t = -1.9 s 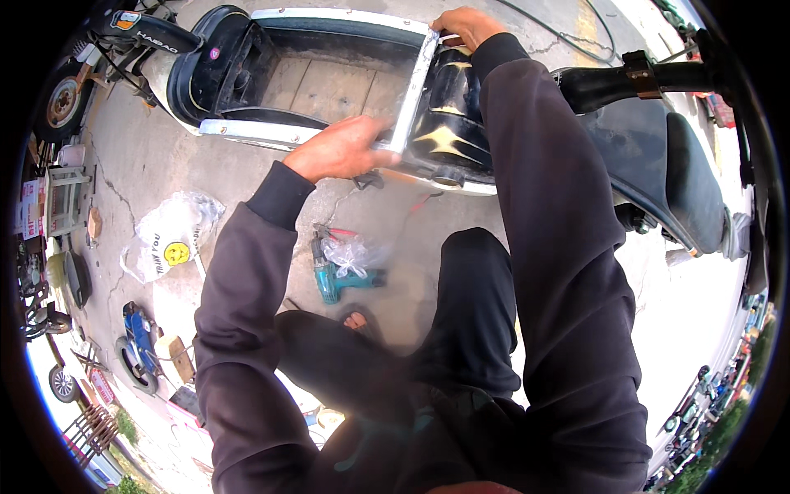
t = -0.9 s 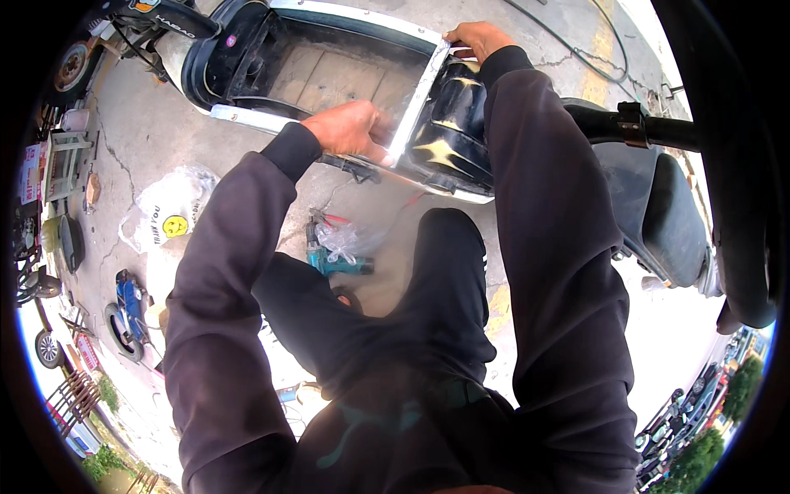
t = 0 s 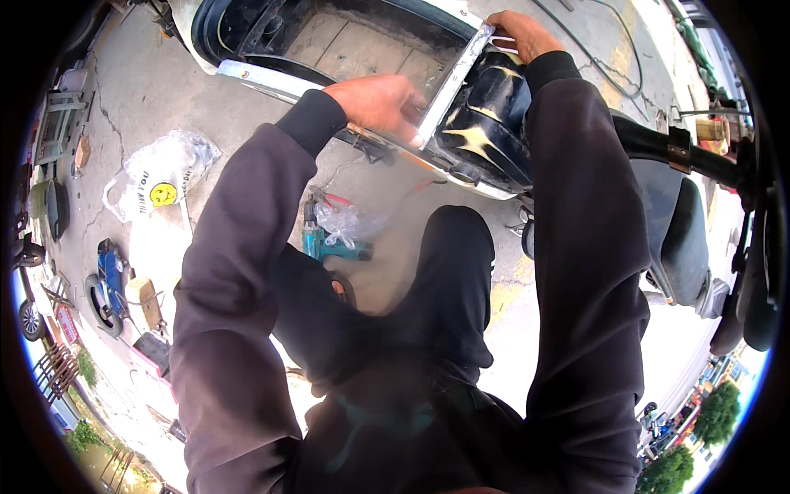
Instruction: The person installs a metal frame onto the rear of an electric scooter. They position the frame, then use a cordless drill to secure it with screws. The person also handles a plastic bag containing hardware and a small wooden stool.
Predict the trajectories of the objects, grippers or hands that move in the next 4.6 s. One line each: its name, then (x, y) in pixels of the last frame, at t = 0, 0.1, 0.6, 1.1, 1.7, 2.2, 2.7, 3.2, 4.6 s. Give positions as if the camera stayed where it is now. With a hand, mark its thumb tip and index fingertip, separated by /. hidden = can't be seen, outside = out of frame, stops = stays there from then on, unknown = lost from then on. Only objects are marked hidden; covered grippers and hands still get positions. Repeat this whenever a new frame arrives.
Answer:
silver metal crossbar: (453, 83) (448, 81) (458, 59) (454, 86) stops
wooden stool with orange straps: hidden hidden hidden hidden (396, 431) (396, 431) (396, 431) (394, 430) (383, 408)
left hand: (419, 142)/(430, 118) (415, 141)/(418, 116) (454, 157)/(448, 111) (465, 241)/(463, 231) (465, 274)/(452, 253) (460, 287)/(442, 269) (330, 451)/(314, 456) (377, 423)/(363, 429) (408, 388)/(398, 383)
right hand: (501, 19)/(492, 22) (490, 18)/(485, 24) (501, 6)/(507, 26) (545, 7)/(547, 8) (429, 52)/(455, 3) (449, 160)/(449, 148) (460, 178)/(448, 161) (464, 190)/(451, 180) (468, 215)/(452, 179)

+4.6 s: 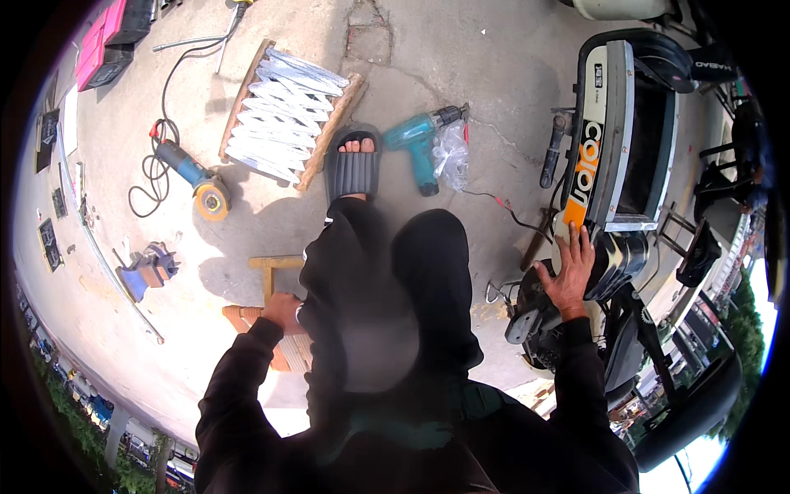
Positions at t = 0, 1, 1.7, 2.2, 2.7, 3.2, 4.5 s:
teal cordless drill: (415, 133) (415, 133) (412, 136) (418, 130) (424, 156) (502, 330) (353, 320)
wooden stool with orange straps: (272, 315) (306, 306) (391, 284) (391, 284) (391, 284) hidden hidden
wooden stool with white straps: (286, 116) (286, 116) (286, 116) (285, 108) (258, 103) (249, 105) (249, 105)
left hand: (306, 316)/(298, 302) (365, 338)/(359, 336) (266, 296)/(271, 282) (321, 147)/(313, 101) (297, 120)/(298, 87) (518, 361)/(521, 328) (406, 303)/(394, 285)
right hand: (538, 264)/(558, 238) (476, 219)/(484, 201) (401, 166)/(425, 153) (418, 158)/(436, 144) (418, 194)/(436, 174) (438, 362)/(501, 357) (403, 279)/(409, 278)

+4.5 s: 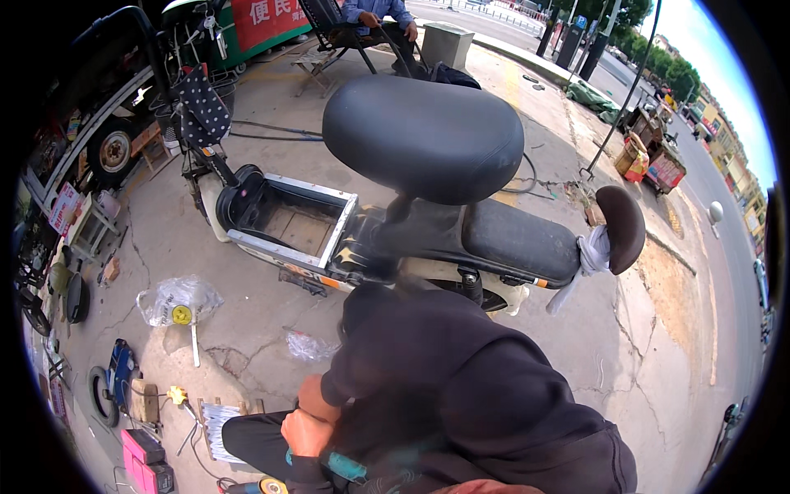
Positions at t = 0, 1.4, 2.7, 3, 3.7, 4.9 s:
teal cordless drill: (331, 454) (333, 459) (339, 460) (334, 470) (334, 479) (223, 410)
left hand: (327, 421)/(313, 421) (331, 433)/(320, 434) (334, 433)/(323, 436) (330, 432)/(320, 436) (327, 452)/(320, 453) (215, 386)/(207, 387)
right hand: (323, 416)/(324, 412) (335, 441)/(335, 419) (341, 444)/(350, 421) (337, 442)/(328, 415) (333, 313)/(322, 262) (332, 337)/(332, 340)

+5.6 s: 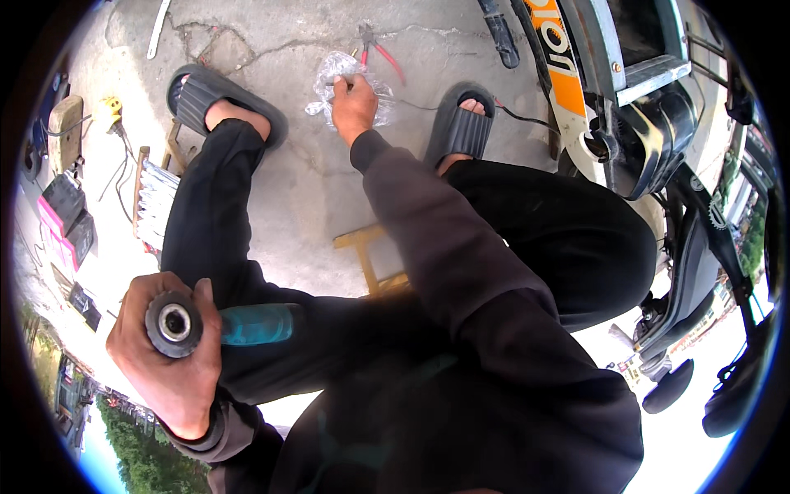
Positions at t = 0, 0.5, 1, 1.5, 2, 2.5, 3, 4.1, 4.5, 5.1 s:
teal cordless drill: (205, 324) (216, 318) (203, 373) (215, 365) (265, 340) (289, 334) (295, 336) (277, 325) (267, 332) (272, 327)
small clear plastic bag: (346, 89) (355, 99) (355, 99) (355, 99) (355, 99) (355, 99) (355, 99) (355, 99) (355, 99) (360, 104)
large smiley-face plastic bag: hidden hidden hidden outside (313, 93) (295, 82) (363, 47) (313, 75) (240, 71) (240, 71)
left hand: (200, 287)/(180, 294) (209, 302)/(186, 297) (208, 348)/(173, 343) (215, 333)/(182, 340) (251, 312)/(228, 314) (280, 305)/(254, 304) (286, 318)/(262, 322) (272, 308)/(247, 305) (257, 308)/(238, 303) (263, 300)/(240, 305)
right hand: (336, 80)/(342, 84) (389, 77)/(389, 81) unknown

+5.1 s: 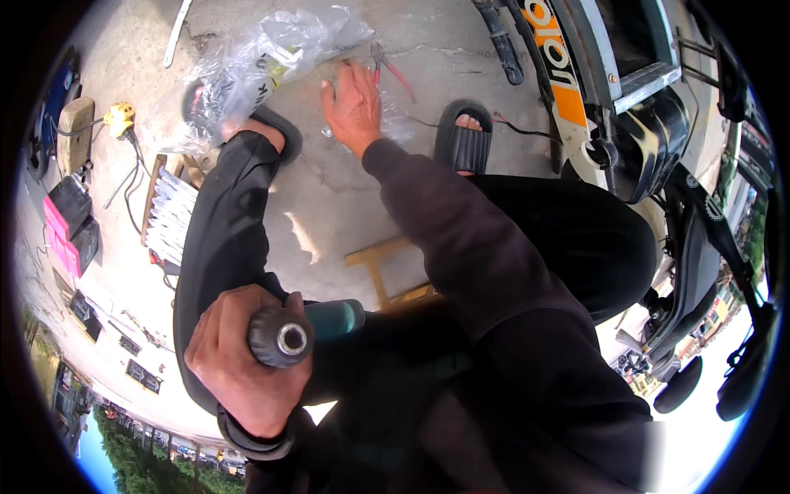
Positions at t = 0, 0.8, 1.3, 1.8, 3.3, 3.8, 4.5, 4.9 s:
teal cordless drill: (296, 330) (298, 324) (278, 322) (289, 317) (304, 368) (406, 349) (449, 367) (477, 382)
small clear plastic bag: (377, 117) (349, 184) (357, 159) (367, 149) stops
left hand: (287, 303)/(265, 307) (288, 306)/(265, 298) (275, 302)/(248, 289) (282, 304)/(256, 292) (309, 343)/(281, 352) (433, 332)/(414, 320) (482, 354)/(470, 334) (496, 374)/(489, 329)
right hand: (325, 85)/(337, 58) (393, 93)/(399, 95) (375, 146)/(377, 138) (395, 91)/(403, 83) (374, 71)/(372, 58) (453, 312)/(433, 293) (518, 373)/(510, 361) (523, 366)/(508, 354)

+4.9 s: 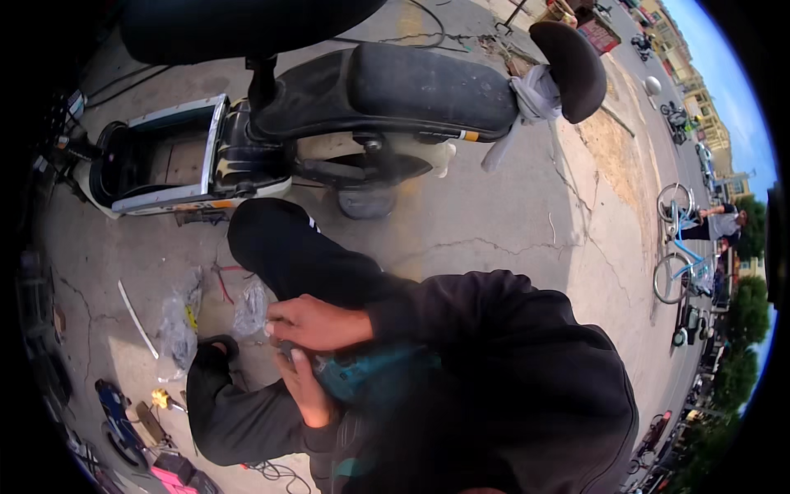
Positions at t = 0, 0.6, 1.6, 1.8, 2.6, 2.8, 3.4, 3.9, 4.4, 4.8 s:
teal cordless drill: (331, 368) (334, 384) (319, 387) (319, 384) (325, 383) (327, 382) (328, 381) (342, 362) (327, 374) (337, 389)
left hand: (288, 352)/(281, 333) (307, 382)/(299, 369) (322, 387)/(281, 364) (317, 380)/(278, 358) (306, 381)/(290, 356) (291, 382)/(283, 347) (297, 381)/(290, 342) (311, 359)/(307, 337) (314, 369)/(299, 346) (322, 385)/(315, 349)
right hand: (268, 333)/(277, 335) (276, 366)/(282, 374) (269, 370)/(280, 378) (276, 367)/(285, 374) (281, 360)/(288, 373) (281, 355)/(284, 366) (281, 353)/(279, 364) (284, 336)/(290, 349) (277, 356)/(288, 368) (295, 373)/(287, 370)

